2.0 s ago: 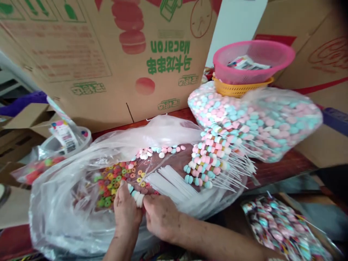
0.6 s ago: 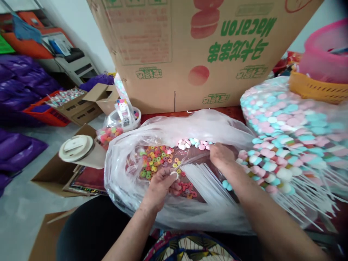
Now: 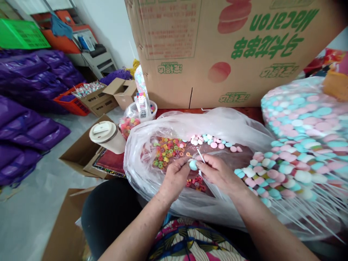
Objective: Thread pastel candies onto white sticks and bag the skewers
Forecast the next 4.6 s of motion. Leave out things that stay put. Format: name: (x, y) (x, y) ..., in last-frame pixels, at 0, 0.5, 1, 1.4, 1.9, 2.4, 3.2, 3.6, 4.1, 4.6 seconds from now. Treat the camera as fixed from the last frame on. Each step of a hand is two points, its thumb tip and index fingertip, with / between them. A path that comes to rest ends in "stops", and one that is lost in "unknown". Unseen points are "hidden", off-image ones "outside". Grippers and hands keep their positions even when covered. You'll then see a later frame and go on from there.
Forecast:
white skewer stick: (202, 157) (198, 168) (194, 169) (191, 173) (209, 160) (202, 171) (198, 171) (192, 177) (209, 164) (218, 158)
blue macaron candy: (193, 165) (186, 162) (189, 168) (195, 176) (214, 164) (200, 170) (201, 172) (192, 178) (211, 167) (219, 162)
orange-yellow candy ring: hidden hidden hidden hidden hidden hidden (196, 169) (188, 175) (208, 162) (216, 156)
left hand: (195, 163)/(198, 160) (192, 166)/(189, 160) (189, 173)/(194, 166) (191, 178)/(197, 170) (186, 151)/(187, 154) (190, 161)/(193, 161) (183, 162)/(182, 161) (185, 174)/(188, 171) (186, 161)/(188, 160) (198, 146)/(200, 143)
right hand: (196, 162)/(195, 167) (209, 179)/(198, 168) (202, 179)/(196, 175) (206, 183)/(199, 184) (217, 170)/(216, 176) (209, 176)/(206, 179) (208, 178)/(207, 183) (203, 186)/(198, 187) (213, 172)/(215, 181) (220, 167)/(222, 177)

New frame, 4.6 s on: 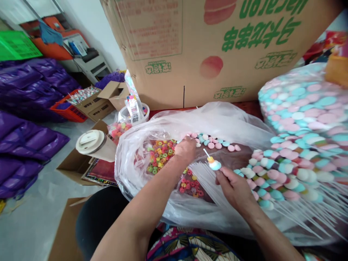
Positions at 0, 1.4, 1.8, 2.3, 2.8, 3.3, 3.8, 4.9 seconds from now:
white skewer stick: (213, 162) (188, 155) (186, 156) (191, 175) (188, 177) (184, 176) (174, 182) (197, 175)
blue macaron candy: (215, 165) (189, 155) (187, 156) (192, 176) (189, 177) (184, 176) (176, 184) (200, 178)
white macaron candy: hidden (180, 162) (179, 164) (174, 163) (178, 168) (178, 173) (172, 179) (192, 171)
orange-yellow candy ring: (210, 159) (185, 150) (183, 150) (186, 172) (184, 173) hidden hidden (196, 175)
left hand: (194, 149)/(195, 145) (183, 161)/(184, 157) (185, 169)/(184, 162) (176, 166)/(175, 159) (175, 174)/(179, 163) (178, 175)/(179, 165) (172, 166)/(175, 176) (178, 159)/(180, 160)
right hand: (216, 171)/(219, 182) (184, 162)/(183, 163) (183, 164)/(183, 164) (199, 183)/(198, 189) (199, 186)/(197, 188) (192, 182)/(188, 187) (184, 192)/(177, 193) (205, 182)/(209, 192)

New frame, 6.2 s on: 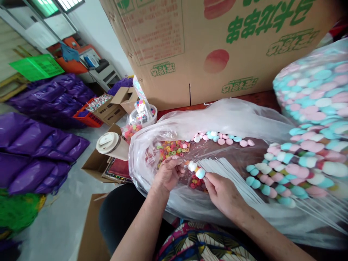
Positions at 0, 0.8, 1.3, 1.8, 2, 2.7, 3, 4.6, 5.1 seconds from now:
white skewer stick: (198, 171) (211, 161) (215, 140) (207, 145) (204, 148) (202, 170) (201, 170) (182, 166) (188, 168)
blue macaron candy: (200, 173) (213, 162) (217, 142) (210, 150) (207, 152) (205, 173) (204, 173) (185, 168) (190, 170)
white macaron candy: (192, 166) (207, 157) (211, 138) (204, 140) (202, 142) (196, 165) (195, 165) (178, 163) (183, 164)
pink macaron candy: hidden hidden hidden (200, 154) (195, 156) (183, 155) (185, 157) (172, 157) (178, 159)
orange-yellow candy ring: (196, 170) (210, 160) (214, 139) (207, 146) (204, 148) (200, 168) (199, 169) (181, 166) (186, 168)
left hand: (183, 159)/(179, 160) (204, 151)/(200, 151) (201, 146)/(204, 139) (201, 154)/(202, 152) (200, 161)/(200, 153) (185, 158)/(182, 151) (186, 163)/(185, 155) (172, 145)/(172, 151) (180, 145)/(179, 157)
right hand: (206, 179)/(207, 187) (218, 166)/(218, 173) (222, 146)/(216, 141) (202, 152)/(200, 154) (197, 155)/(196, 153) (210, 178)/(212, 188) (209, 179)/(211, 188) (194, 179)/(192, 180) (198, 190)/(195, 184)

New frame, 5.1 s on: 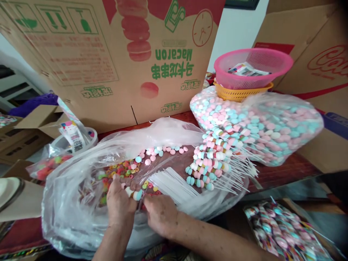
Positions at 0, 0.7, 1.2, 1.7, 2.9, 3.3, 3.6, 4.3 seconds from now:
white skewer stick: hidden hidden (176, 169) (149, 165) (135, 190) (139, 191) (140, 190) (145, 181)
pink macaron candy: hidden hidden hidden (127, 181) (119, 189) (126, 190) (134, 192) (150, 185)
left hand: (122, 171)/(123, 184) (113, 160)/(117, 155) (144, 169)/(143, 172) (130, 177)/(131, 178) (122, 190)/(124, 188) (129, 195)/(129, 185) (133, 198)/(137, 190) (120, 183)/(124, 180)
right hand: (150, 213)/(146, 207) (207, 179)/(206, 185) (181, 178)/(183, 182) (143, 170)/(144, 172) (144, 196)/(137, 193) (152, 196)/(147, 194) (147, 200)/(145, 199) (154, 186)/(154, 193)

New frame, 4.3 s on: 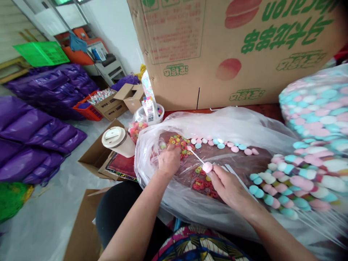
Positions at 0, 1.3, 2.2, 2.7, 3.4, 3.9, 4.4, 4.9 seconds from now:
white skewer stick: (202, 162) (194, 169) (214, 144) (202, 149) (200, 170) (201, 172) (198, 178) (192, 173)
pink macaron candy: (207, 167) (199, 173) (216, 145) (205, 154) (207, 175) (206, 176) (201, 176) (195, 176)
blue macaron candy: hidden hidden (200, 149) (196, 159) (184, 158) (188, 162) (187, 163) (186, 165)
green candy ring: hidden (194, 169) (199, 156) (202, 148) (201, 170) (200, 171) (196, 171) (191, 171)
left hand: (177, 154)/(180, 153) (176, 158)/(176, 154) (200, 152)/(200, 150) (196, 159)/(198, 158) (189, 160)/(186, 156) (188, 167)/(190, 157) (192, 170)/(197, 161) (182, 153)/(189, 156)
right hand: (212, 171)/(209, 176) (204, 177)/(200, 179) (219, 147)/(216, 145) (200, 158)/(199, 157) (211, 179)/(211, 187) (219, 184)/(210, 184) unknown

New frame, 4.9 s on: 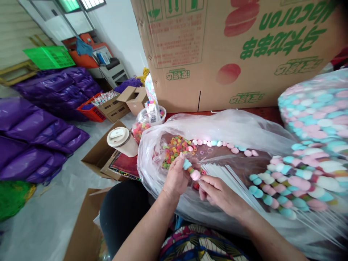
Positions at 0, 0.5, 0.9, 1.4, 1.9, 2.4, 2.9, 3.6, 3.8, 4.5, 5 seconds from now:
white skewer stick: (193, 173) (209, 163) (200, 176) (204, 175) (199, 181) (194, 177) (195, 176) (196, 175) (200, 173) (199, 166) (211, 141)
pink macaron candy: (196, 175) (212, 167) (205, 179) (208, 179) (204, 183) (198, 181) (200, 179) (201, 178) (205, 176) (202, 168) (215, 142)
blue macaron candy: (187, 165) (205, 159) (197, 173) (199, 172) (194, 177) (190, 173) (190, 172) (191, 171) (195, 169) (196, 163) (208, 140)
green candy ring: (191, 170) (209, 163) (201, 176) (204, 175) (199, 181) (194, 177) (195, 176) (196, 175) (200, 173) (199, 166) hidden
left hand: (183, 153)/(190, 157) (193, 161)/(190, 157) (183, 163)/(183, 165) (184, 164)/(184, 164) (188, 172)/(182, 170) (182, 171)/(180, 166) (178, 162)/(176, 163) (181, 163)/(179, 163) (181, 161)/(179, 162) (196, 157)/(193, 158) (195, 140)/(194, 141)
right hand: (199, 180)/(202, 196) (213, 174)/(210, 181) (210, 183)/(208, 190) (213, 184)/(211, 191) (211, 190)/(209, 194) (203, 185)/(200, 190) (204, 184)/(205, 193) (208, 184)/(205, 189) (209, 182)/(208, 189) (207, 172)/(204, 177) (213, 142)/(211, 142)

